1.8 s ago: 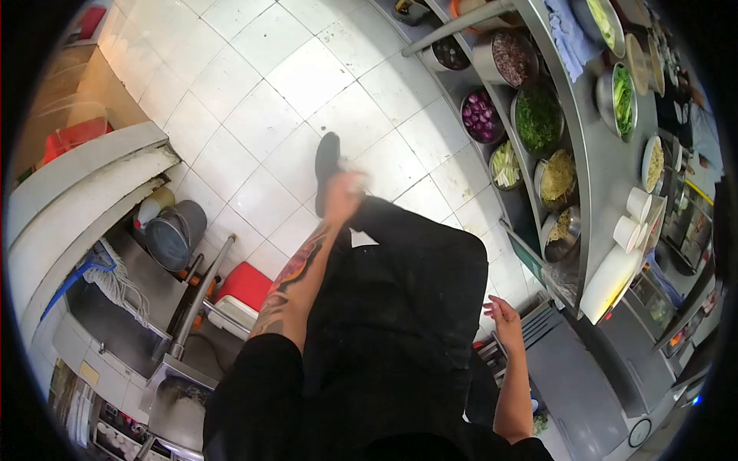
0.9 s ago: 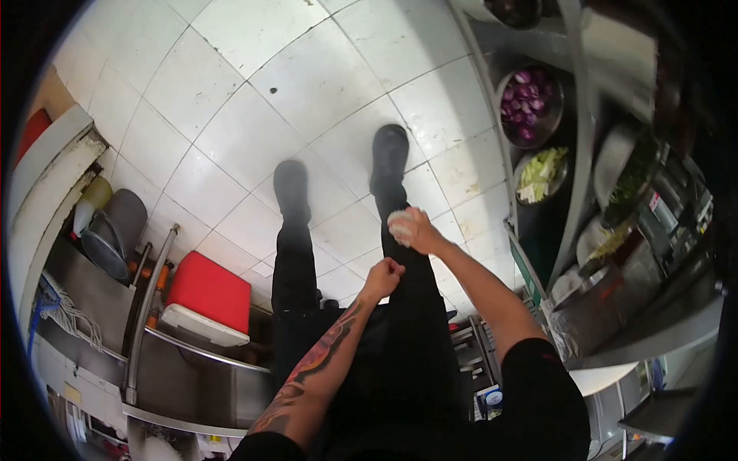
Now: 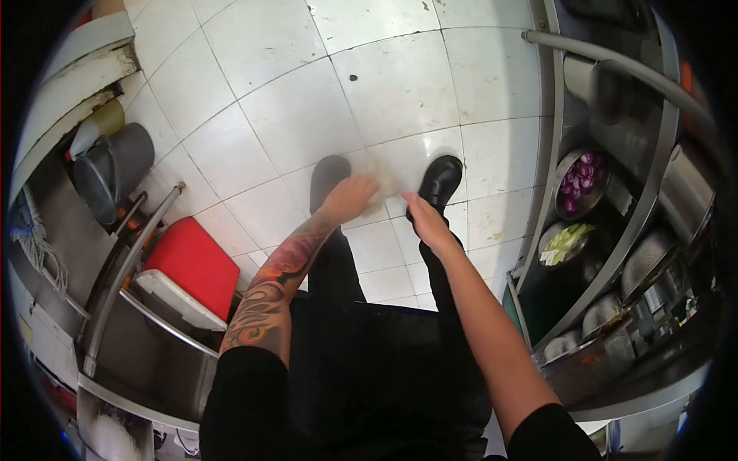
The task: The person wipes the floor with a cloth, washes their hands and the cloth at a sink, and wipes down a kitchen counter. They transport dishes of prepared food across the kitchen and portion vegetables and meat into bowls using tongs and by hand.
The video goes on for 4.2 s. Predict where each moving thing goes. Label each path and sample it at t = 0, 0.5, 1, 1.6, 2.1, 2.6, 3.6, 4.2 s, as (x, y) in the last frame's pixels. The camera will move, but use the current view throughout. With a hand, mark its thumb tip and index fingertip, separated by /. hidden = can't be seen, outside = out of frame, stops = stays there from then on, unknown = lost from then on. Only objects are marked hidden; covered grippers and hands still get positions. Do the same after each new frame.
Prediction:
off-white cleaning cloth: (381, 184) (324, 160) (325, 255) (75, 373) (43, 330) (38, 282) (39, 281) hidden
left hand: (371, 196)/(373, 180) (326, 180)/(331, 169) (316, 210)/(339, 212) (76, 381)/(67, 370) (47, 340)/(46, 332) (38, 298)/(36, 289) (41, 287)/(39, 282) (39, 289)/(38, 282)
right hand: (415, 189)/(403, 190) (455, 208)/(446, 207) (314, 284)/(307, 242) (57, 361)/(81, 354) (37, 337)/(36, 334) (34, 280)/(39, 278) (38, 286)/(40, 282) (37, 288)/(40, 288)

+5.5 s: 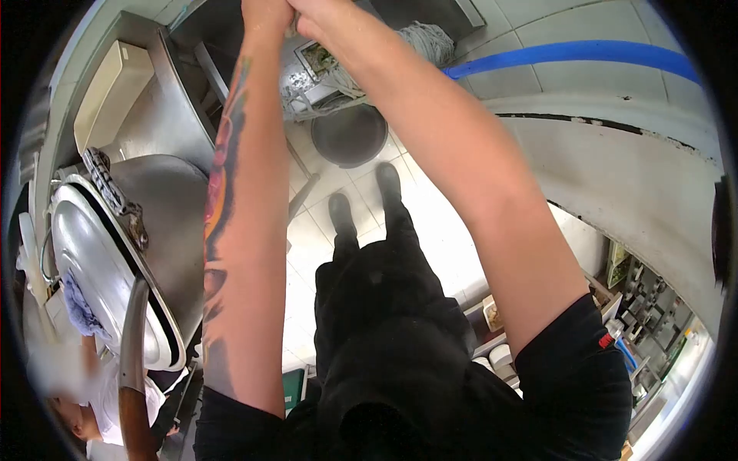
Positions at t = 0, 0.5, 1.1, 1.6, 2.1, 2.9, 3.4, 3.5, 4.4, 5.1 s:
off-white cleaning cloth: (292, 25) (322, 19) (352, 14) (477, 295) (408, 372) (429, 450) stops
small steel bowl: hidden hidden hidden (614, 328) (614, 328) (614, 328) (614, 328) (614, 328) (621, 345) (589, 352)
large steel colander: hidden hidden hidden (524, 411) (524, 411) (524, 411) (524, 411) (524, 411) (511, 407) (562, 391)

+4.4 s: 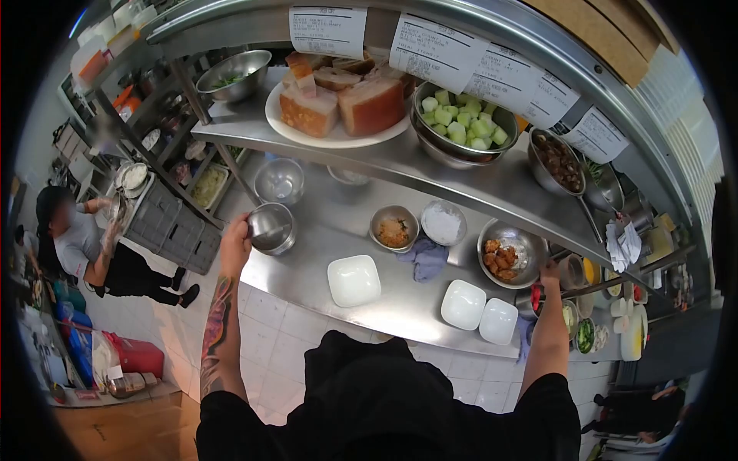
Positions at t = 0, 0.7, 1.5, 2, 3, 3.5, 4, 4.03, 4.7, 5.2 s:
small steel bowl: (269, 226) (344, 222) (348, 235) (334, 231) (302, 425) (302, 420) (264, 407) (258, 407) (186, 375) (112, 360)
large steel colander: (512, 252) (440, 211) (491, 228) (509, 248) (509, 248) (509, 248) (509, 248) (509, 248) (509, 248) hidden
white dish with handles: hidden hidden hidden hidden (442, 326) (440, 333) (438, 341) (433, 345) (205, 380) (117, 361)
left hand: (238, 226)/(238, 224) (329, 224)/(322, 212) (327, 224)/(321, 218) (316, 242)/(317, 242) (295, 437)/(294, 432) (300, 434)/(297, 429) (268, 422)/(264, 416) (262, 422)/(258, 415) (179, 381)/(177, 381) (116, 373)/(115, 369)
right hand: (538, 261)/(540, 259) (482, 209)/(484, 205) (496, 236)/(501, 232) (520, 274)/(513, 277) (453, 323)/(448, 326) (452, 318)/(451, 318) (441, 345)/(444, 342) (436, 350)/(440, 346) (216, 374)/(215, 362) (125, 351)/(124, 344)

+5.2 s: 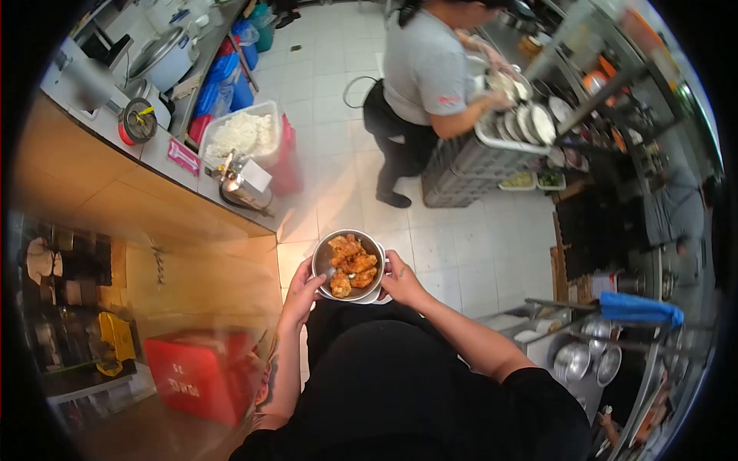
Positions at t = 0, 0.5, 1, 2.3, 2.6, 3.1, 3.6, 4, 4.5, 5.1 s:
small steel bowl: (348, 265) (318, 82) (323, 20) (505, 34) (517, 27) (517, 27) (517, 27) hidden hidden hidden
white dish with handles: (371, 295) (346, 74) (344, 20) (495, 30) (508, 25) (508, 25) hidden hidden hidden hidden
left hand: (324, 272)/(319, 252) (300, 97)/(309, 87) (305, 26)/(313, 32) (305, 29)/(299, 32) (323, 15)/(319, 20) (370, 27)/(371, 28) (341, 90)/(342, 98) (326, 185)/(326, 192) (408, 267)/(412, 273) (418, 271)/(428, 264)
right hand: (376, 272)/(378, 255) (344, 100)/(351, 91) (338, 44)/(346, 44) (498, 37)/(504, 42) (497, 30)/(502, 31) (336, 101)/(335, 108) (318, 88)/(320, 94) (272, 116)/(274, 126) (246, 242)/(245, 245) (311, 459)/outside

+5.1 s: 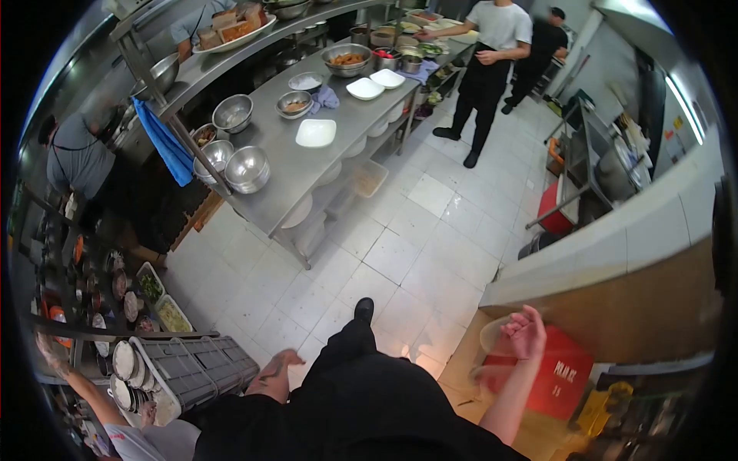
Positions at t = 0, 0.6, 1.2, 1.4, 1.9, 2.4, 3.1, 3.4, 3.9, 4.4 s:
large steel colander: (347, 58) (347, 58) (347, 58) (347, 58) (346, 60) (342, 78) (357, 49) (350, 51) (348, 57) (348, 57)
small steel bowl: (247, 168) (242, 177) (248, 157) (243, 166) (353, 126) (352, 121) (353, 109) stops
left hand: (306, 358)/(295, 352) (228, 180)/(219, 180) (240, 164)/(242, 163) (248, 167)/(247, 168) (341, 119)/(334, 114) (319, 110)/(320, 110) (350, 93)/(342, 87) (349, 93)/(340, 87) (282, 116)/(270, 123) (283, 124)/(280, 128)
right hand: (519, 322)/(516, 313) (455, 160)/(456, 162) (381, 81)/(379, 84) (369, 61)/(368, 69) (366, 60)/(364, 64) (369, 73)/(371, 74) (366, 47)/(367, 47) (363, 51)/(363, 50) (356, 65)/(355, 70) (367, 114)/(370, 116)

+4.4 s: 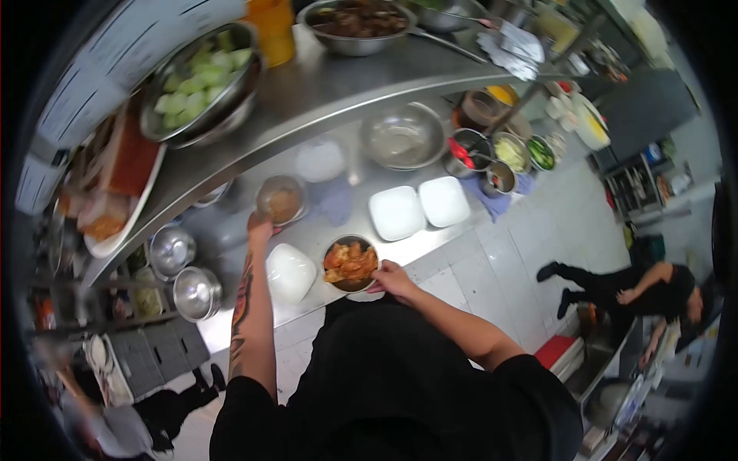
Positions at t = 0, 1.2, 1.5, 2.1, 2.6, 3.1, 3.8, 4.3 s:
small steel bowl: (351, 263) (537, 209) (578, 153) (541, 107) (537, 92) stops
steel bowl of orange minced food: (280, 199) (446, 198) (534, 155) (517, 84) (514, 90) stops
left hand: (270, 209)/(268, 206) (426, 203)/(425, 193) (523, 153)/(520, 150) (516, 93)/(512, 93) (519, 97)/(513, 106) (547, 173)/(543, 174) (528, 218)/(521, 214) (481, 314)/(478, 320)
right hand: (370, 269)/(375, 271) (555, 217)/(553, 215) (590, 161)/(591, 163) (549, 114)/(552, 118) (543, 104)/(540, 107) (552, 230)/(552, 227) (570, 152)/(569, 146) (560, 141)/(559, 138)

